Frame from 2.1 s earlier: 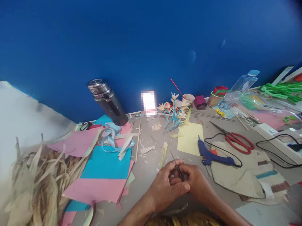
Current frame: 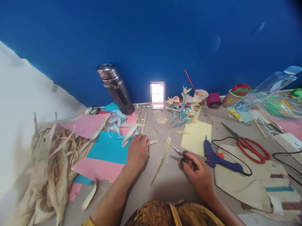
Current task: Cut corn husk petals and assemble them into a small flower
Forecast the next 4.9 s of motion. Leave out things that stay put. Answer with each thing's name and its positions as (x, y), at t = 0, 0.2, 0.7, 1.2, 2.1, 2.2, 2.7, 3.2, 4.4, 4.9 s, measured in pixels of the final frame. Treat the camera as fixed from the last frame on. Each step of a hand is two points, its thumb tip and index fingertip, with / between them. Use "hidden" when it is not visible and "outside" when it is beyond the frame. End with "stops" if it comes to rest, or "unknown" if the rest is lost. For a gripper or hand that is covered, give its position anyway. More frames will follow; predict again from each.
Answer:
black-handled scissors: (182, 156) (181, 155) (179, 154) (180, 148) (175, 167) (176, 166) (186, 155) (182, 148) (176, 156) (189, 147)
corn husk petal piece: (152, 143) (152, 142) (155, 142) (167, 155) (164, 150) (164, 150) (166, 155) (166, 151) (168, 159) (179, 153)
left hand: (147, 141)/(149, 145) (147, 141)/(149, 144) (151, 146)/(150, 146) (168, 162)/(167, 146) (165, 152)/(163, 153) (166, 152)/(163, 153) (170, 158)/(164, 158) (170, 158)/(170, 154) (174, 166)/(166, 167) (157, 153)/(157, 150)
right hand: (184, 161)/(183, 156) (184, 162)/(183, 156) (182, 160)/(183, 155) (173, 157)/(177, 153) (171, 177)/(174, 176) (171, 175)/(173, 177) (174, 168)/(177, 161) (170, 155)/(173, 152) (171, 167)/(173, 162) (180, 156)/(181, 152)

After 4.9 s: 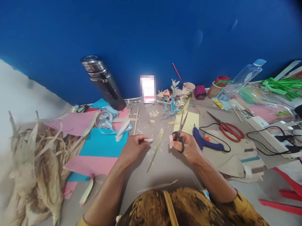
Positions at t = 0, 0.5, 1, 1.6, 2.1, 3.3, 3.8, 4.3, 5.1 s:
black-handled scissors: (179, 134) (172, 134) (170, 142) (172, 143) (177, 141) (179, 138) (174, 144) (173, 146) (176, 139)
corn husk petal piece: (171, 141) (162, 144) (164, 152) (163, 153) (164, 159) (166, 160) (167, 160) (166, 163) (166, 153)
left hand: (150, 143)/(151, 141) (166, 148)/(161, 149) (164, 159)/(160, 159) (164, 161)/(158, 159) (165, 168)/(159, 165) (166, 168)/(161, 165) (167, 170)/(162, 165) (169, 169)/(163, 166) (168, 159)/(166, 152)
right hand: (171, 143)/(172, 140) (164, 141)/(165, 139) (163, 153)/(164, 149) (165, 156)/(166, 150) (175, 155)/(169, 149) (173, 149)/(172, 146) (171, 158)/(169, 155) (165, 162)/(166, 157) (166, 150)/(169, 146)

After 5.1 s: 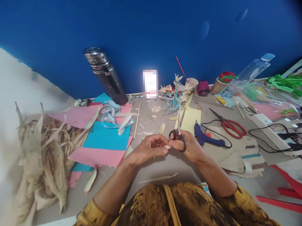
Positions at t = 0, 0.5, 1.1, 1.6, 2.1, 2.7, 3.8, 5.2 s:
black-handled scissors: (178, 133) (176, 134) (181, 133) (172, 141) (174, 140) (166, 147) (164, 147) (172, 156)
corn husk petal piece: (168, 147) (167, 145) (170, 141) (161, 131) (160, 130) (160, 129) (159, 130) (156, 139)
left hand: (170, 152)/(168, 146) (170, 150)/(163, 150) (171, 146)/(166, 147) (162, 137)/(158, 136) (160, 134)/(157, 136) (161, 135)/(157, 136) (160, 135)/(157, 136) (154, 137)/(151, 132)
right hand: (168, 143)/(170, 140) (169, 141)/(172, 143) (168, 141)/(170, 137) (171, 149)/(164, 147) (171, 146)/(166, 148) (163, 151)/(162, 160) (158, 153)/(164, 162) (176, 166)/(176, 172)

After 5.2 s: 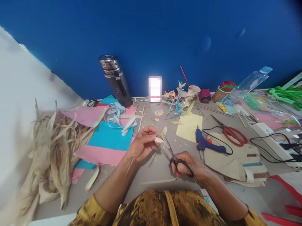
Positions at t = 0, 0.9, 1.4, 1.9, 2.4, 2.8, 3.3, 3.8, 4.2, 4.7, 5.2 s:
black-handled scissors: (174, 158) (173, 161) (172, 161) (173, 162) (174, 162) (178, 151) (177, 133) (176, 131) (178, 134) (177, 138) (183, 135)
corn husk petal piece: (159, 140) (160, 146) (159, 145) (159, 146) (159, 145) (162, 138) (164, 134) (165, 133) (164, 133) (166, 144) (167, 145)
left hand: (157, 138)/(154, 133) (160, 143)/(158, 135) (158, 140)/(158, 135) (159, 140)/(158, 135) (159, 141)/(158, 136) (159, 136)/(155, 133) (162, 136)/(158, 137) (166, 139)/(162, 137) (166, 140)/(162, 141) (166, 142)/(162, 143) (166, 146)/(163, 147)
right hand: (178, 167)/(177, 174) (172, 173)/(179, 180) (173, 175)/(178, 180) (173, 174)/(178, 179) (173, 175)/(179, 179) (172, 156)/(176, 166) (164, 138)/(166, 136) (165, 136)/(167, 135) (166, 139)/(168, 136) (167, 147)/(168, 143) (172, 143)/(173, 140)

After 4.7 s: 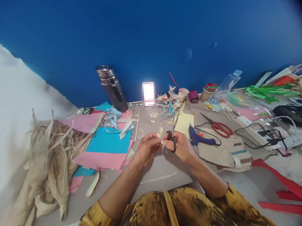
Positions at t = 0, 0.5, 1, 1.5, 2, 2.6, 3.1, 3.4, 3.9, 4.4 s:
black-handled scissors: (172, 135) (177, 131) (175, 135) (167, 144) (163, 148) (165, 149) (164, 149) (164, 148) (164, 149) (169, 150)
corn husk petal piece: (162, 141) (163, 142) (163, 146) (160, 133) (157, 133) (158, 134) (158, 133) (158, 133) (158, 134) (159, 137)
left hand: (163, 139)/(159, 141) (163, 142)/(160, 143) (164, 141)/(164, 145) (160, 135)/(158, 139) (158, 135)/(155, 138) (159, 135)/(157, 139) (159, 135)/(157, 138) (160, 136)/(157, 138) (160, 136)/(157, 138) (159, 139)/(158, 140)
right hand: (163, 143)/(165, 140) (168, 139)/(169, 137) (167, 143)/(169, 143) (164, 147)/(164, 157) (158, 153)/(166, 164) (163, 152)/(166, 165) (160, 153)/(167, 164) (159, 152)/(166, 164) (158, 154)/(166, 164) (168, 155)/(172, 166)

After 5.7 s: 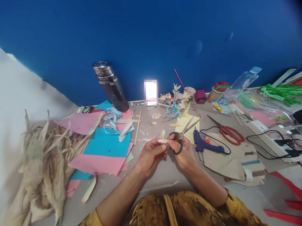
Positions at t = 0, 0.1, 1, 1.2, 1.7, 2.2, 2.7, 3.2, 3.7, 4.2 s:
black-handled scissors: (180, 136) (178, 137) (173, 142) stops
corn husk petal piece: (163, 141) (161, 141) (152, 120) (154, 116) stops
small corn husk strip: hidden hidden (150, 138) (150, 138) (150, 138) (150, 138) (149, 139) (149, 140) (152, 140) (162, 142)
left hand: (167, 147)/(165, 145) (167, 145)/(164, 146) (153, 122)/(150, 120) (154, 118)/(153, 117) (149, 121)/(151, 122) (148, 127)/(150, 128) (157, 130)/(161, 129) (145, 141)/(147, 142) (152, 142)/(151, 143) (162, 139)/(158, 142)
right hand: (168, 141)/(171, 139) (166, 141)/(169, 140) (163, 148)/(166, 150) (163, 148)/(166, 149) (164, 146)/(167, 149) (165, 145)/(169, 150) (164, 145)/(168, 149) (165, 147)/(167, 151) (164, 148)/(168, 151) (164, 146)/(165, 143)

